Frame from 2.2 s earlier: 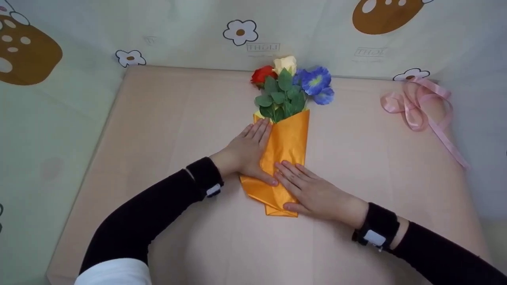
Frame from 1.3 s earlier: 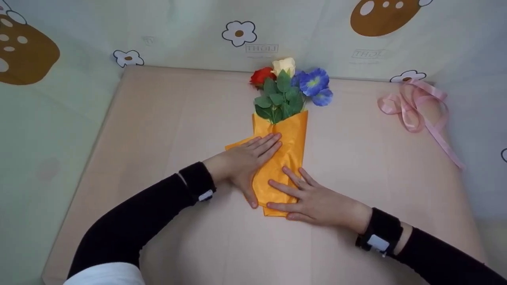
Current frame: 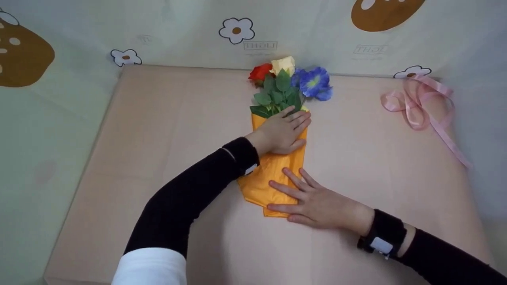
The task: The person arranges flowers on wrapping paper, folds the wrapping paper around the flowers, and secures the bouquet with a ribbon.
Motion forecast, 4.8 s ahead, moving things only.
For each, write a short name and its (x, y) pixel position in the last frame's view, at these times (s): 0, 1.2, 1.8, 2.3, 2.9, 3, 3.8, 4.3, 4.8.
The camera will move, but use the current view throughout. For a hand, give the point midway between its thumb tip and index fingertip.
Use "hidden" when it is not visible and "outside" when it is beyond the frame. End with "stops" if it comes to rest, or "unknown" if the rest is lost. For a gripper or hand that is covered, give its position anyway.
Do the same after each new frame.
left hand: (305, 133) (257, 163) (271, 156) (263, 163) (258, 165) (258, 165) (265, 170) (259, 167) (264, 169)
right hand: (276, 216) (275, 211) (277, 211) (281, 188) (288, 173) (288, 172) (281, 162) (278, 173) (282, 171)

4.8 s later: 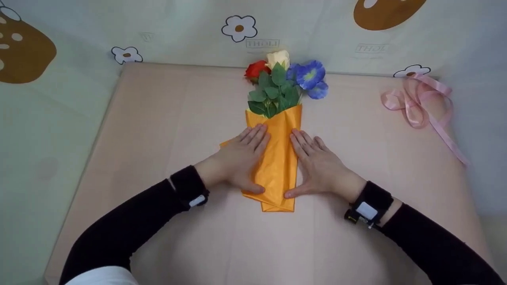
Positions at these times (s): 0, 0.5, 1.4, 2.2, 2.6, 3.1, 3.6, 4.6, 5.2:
pink satin ribbon: (421, 106) (421, 106) (421, 106) (421, 106) (421, 106) (421, 106) (419, 106) (345, 139) (315, 145)
left hand: (267, 166) (278, 182) unknown
right hand: (284, 169) (287, 147) (287, 182) (286, 190) (310, 165) (389, 117) (399, 113) (295, 132) (302, 124)

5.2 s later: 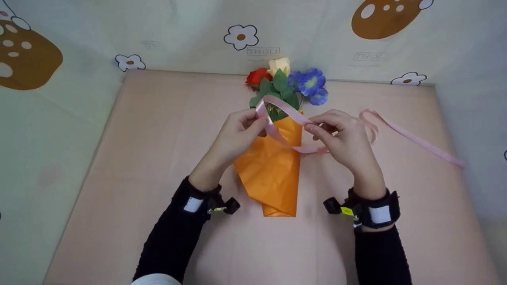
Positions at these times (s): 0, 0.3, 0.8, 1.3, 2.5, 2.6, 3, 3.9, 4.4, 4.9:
pink satin ribbon: (317, 149) (325, 116) (313, 124) (301, 127) (286, 194) (287, 200) (286, 216) (282, 228) stops
left hand: (266, 123) (240, 118) (179, 120) (250, 122) (217, 196) (215, 205) (218, 208) (260, 171) (257, 176) (256, 164)
right hand: (303, 129) (327, 120) (326, 130) (306, 134) (322, 205) (328, 212) (328, 215) (291, 175) (287, 168) (279, 168)

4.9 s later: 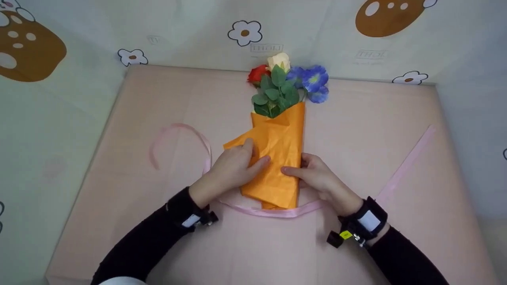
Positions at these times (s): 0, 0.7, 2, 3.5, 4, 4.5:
left hand: (258, 160) (258, 155) (254, 149) (265, 147) (263, 140) (262, 136)
right hand: (281, 164) (274, 161) (270, 160) (266, 162) (266, 167) (265, 179)

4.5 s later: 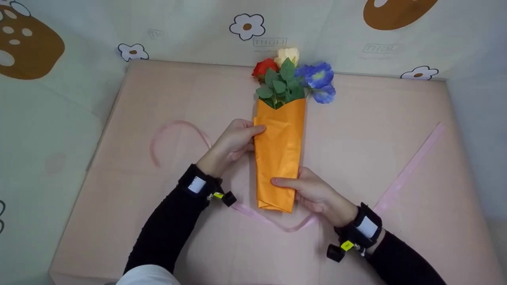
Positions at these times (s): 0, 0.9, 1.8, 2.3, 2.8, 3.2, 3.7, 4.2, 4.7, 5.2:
pink satin ribbon: (291, 230) (291, 230) (291, 230) (291, 215) (309, 146) (309, 145) (300, 160) (300, 151) (303, 150) (308, 146)
left hand: (265, 132) (276, 137) (274, 150) (274, 147) (276, 153) (259, 163) (225, 166) (216, 140) (222, 131) (251, 129)
right hand: (268, 177) (274, 183) (284, 190) (305, 201) (310, 146) (314, 147) (346, 162) (369, 149) (368, 138) (347, 123)

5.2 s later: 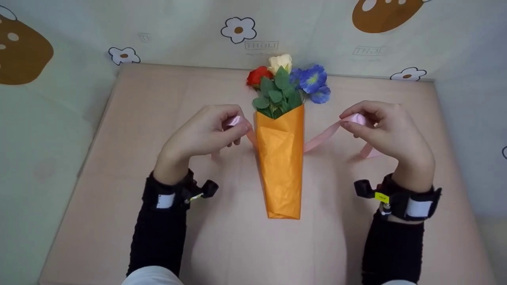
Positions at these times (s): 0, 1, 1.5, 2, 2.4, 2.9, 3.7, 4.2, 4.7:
pink satin ribbon: (296, 150) (292, 153) (292, 153) (292, 153) (294, 150) (303, 148) (300, 139) (297, 132) (294, 130)
left hand: (243, 132) (223, 112) (222, 116) (231, 114) (246, 100) (282, 120) (296, 144) (289, 138) (283, 133)
right hand: (338, 125) (330, 125) (329, 126) (333, 125) (344, 126) (326, 136) (303, 113) (301, 121) (295, 135)

